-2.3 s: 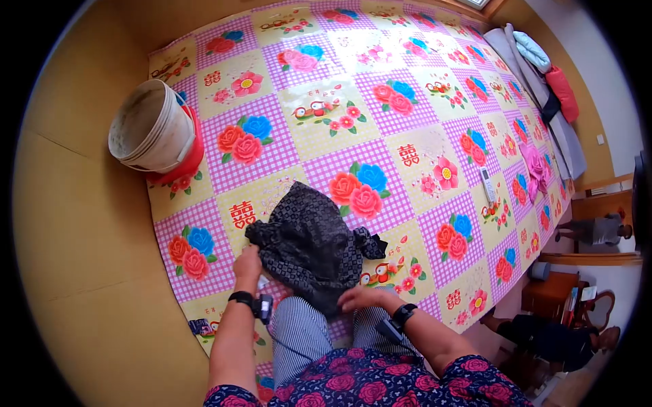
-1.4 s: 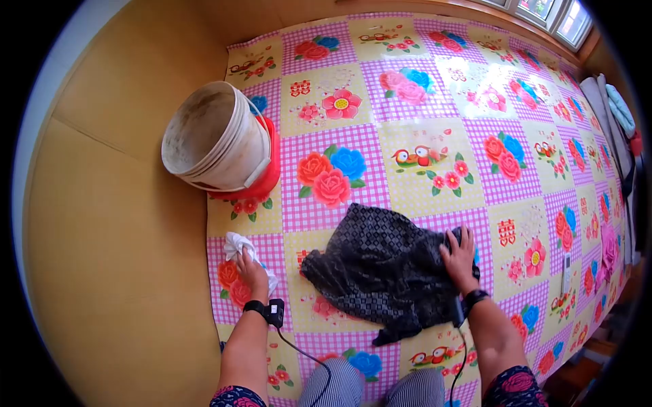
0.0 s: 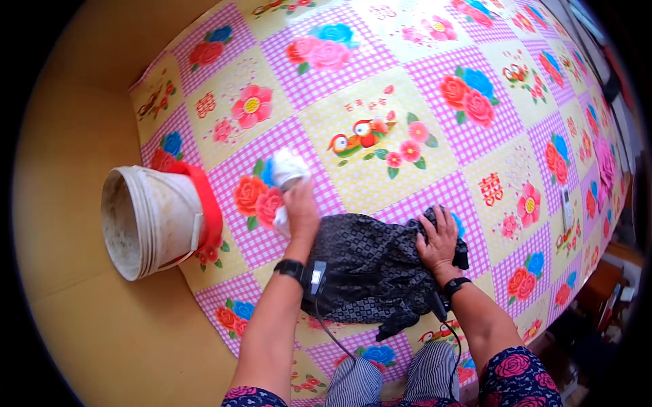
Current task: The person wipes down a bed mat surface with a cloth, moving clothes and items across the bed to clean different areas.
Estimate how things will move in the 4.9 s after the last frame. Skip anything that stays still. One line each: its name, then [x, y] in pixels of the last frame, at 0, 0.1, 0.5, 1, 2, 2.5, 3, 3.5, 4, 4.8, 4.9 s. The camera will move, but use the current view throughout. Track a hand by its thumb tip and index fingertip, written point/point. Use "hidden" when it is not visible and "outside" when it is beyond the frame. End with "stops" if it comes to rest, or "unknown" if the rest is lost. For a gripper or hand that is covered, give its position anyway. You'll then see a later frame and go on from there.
white cloth: [288, 173] [336, 157] [302, 138] [394, 91] [411, 94] [414, 92] [352, 37] [360, 38] [223, 122] [242, 49] [207, 67]
black patterned garment: [372, 270] [377, 271] [371, 273] [375, 278] [392, 267] stops
left hand: [306, 201]/[309, 185] [339, 194]/[348, 177] [338, 157]/[341, 140] [419, 125]/[425, 110] [432, 117]/[437, 102] [425, 100]/[431, 89] [383, 48]/[376, 34] [387, 46]/[379, 31] [246, 121]/[232, 113] [246, 54]/[242, 44] [212, 71]/[208, 63]
right hand: [421, 235]/[423, 217] [420, 236]/[423, 217] [421, 237]/[425, 217] [425, 237]/[430, 220] [507, 154]/[518, 145] [506, 155]/[518, 144] [507, 155]/[517, 145] [507, 154]/[516, 143] [470, 173]/[481, 164] [404, 86]/[418, 73] [403, 86]/[418, 72]

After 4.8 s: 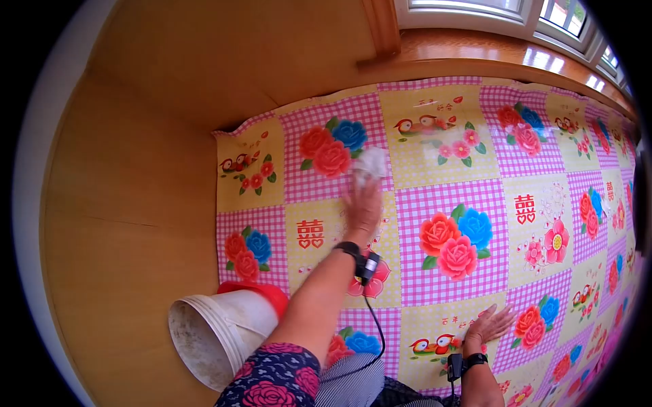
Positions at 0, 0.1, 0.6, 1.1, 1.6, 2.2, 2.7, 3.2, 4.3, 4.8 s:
white cloth: [369, 165] [321, 165] [236, 211] [320, 125] [274, 138] [517, 246] [497, 212] [487, 194] [541, 341] [497, 184]
left hand: [377, 195]/[377, 179] [330, 192]/[327, 178] [260, 205]/[254, 201] [323, 145]/[324, 136] [294, 149]/[291, 136] [509, 261]/[518, 259] [504, 204]/[511, 191] [455, 160]/[446, 144] stops
right hand: [496, 306]/[514, 304] [496, 306]/[514, 304] [496, 307]/[514, 305] [496, 309]/[513, 306] [495, 310]/[513, 307] [493, 309]/[513, 306] [492, 308]/[515, 306] [491, 309]/[513, 306] [545, 340]/[553, 338] [519, 197]/[520, 185]

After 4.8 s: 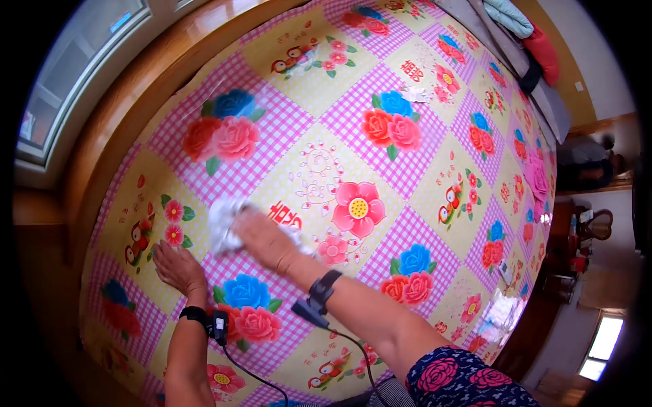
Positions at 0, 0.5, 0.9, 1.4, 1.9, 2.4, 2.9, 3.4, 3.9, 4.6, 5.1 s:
white cloth: [234, 224] [450, 241] [402, 222] [400, 218] [403, 219] [402, 219] [393, 224] [390, 304] [410, 316] [490, 284] [605, 334]
left hand: [179, 248]/[160, 241] [178, 247]/[161, 240] [178, 246]/[162, 239] [182, 244]/[164, 239] [180, 244]/[163, 239] [179, 244]/[161, 238] [274, 360]/[236, 354] [299, 358]/[263, 350] [336, 364]/[298, 354] [337, 367]/[299, 355] [311, 370]/[297, 359]
right hand: [256, 233]/[245, 220] [446, 245]/[454, 239] [388, 239]/[399, 224] [385, 236]/[396, 222] [383, 237]/[396, 224] [384, 236]/[397, 222] [373, 255]/[379, 242] [413, 324]/[407, 317] [427, 338]/[420, 333] [505, 303]/[501, 287] unknown

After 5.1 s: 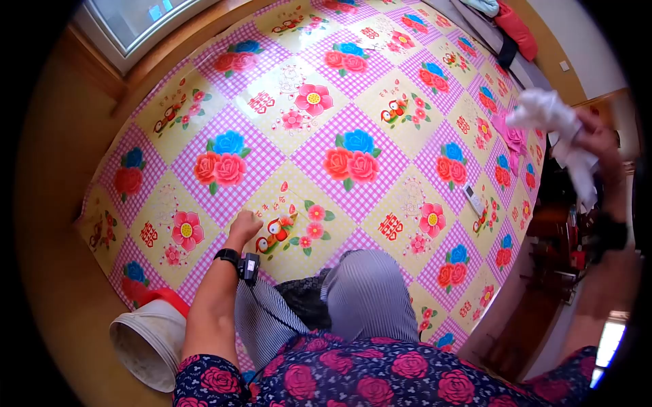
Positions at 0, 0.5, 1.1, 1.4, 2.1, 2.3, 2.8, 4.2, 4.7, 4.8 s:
white cloth: [550, 127] [328, 236] [459, 307] [445, 206] [457, 240] [450, 295] [363, 164] [411, 165] stops
left hand: [261, 225]/[253, 217] [262, 227]/[251, 216] [263, 224]/[251, 216] [280, 218]/[254, 203] [297, 234]/[266, 209] [294, 234]/[266, 209] [286, 237]/[266, 208] [205, 150]/[198, 144] [213, 117]/[208, 118] [218, 115]/[215, 117]
right hand: [564, 143]/[550, 118] [334, 262]/[327, 260] [459, 305]/[464, 301] [438, 225]/[443, 217] [457, 237]/[458, 234] [453, 286]/[456, 281] [378, 185]/[372, 176] [408, 175]/[411, 168] stops

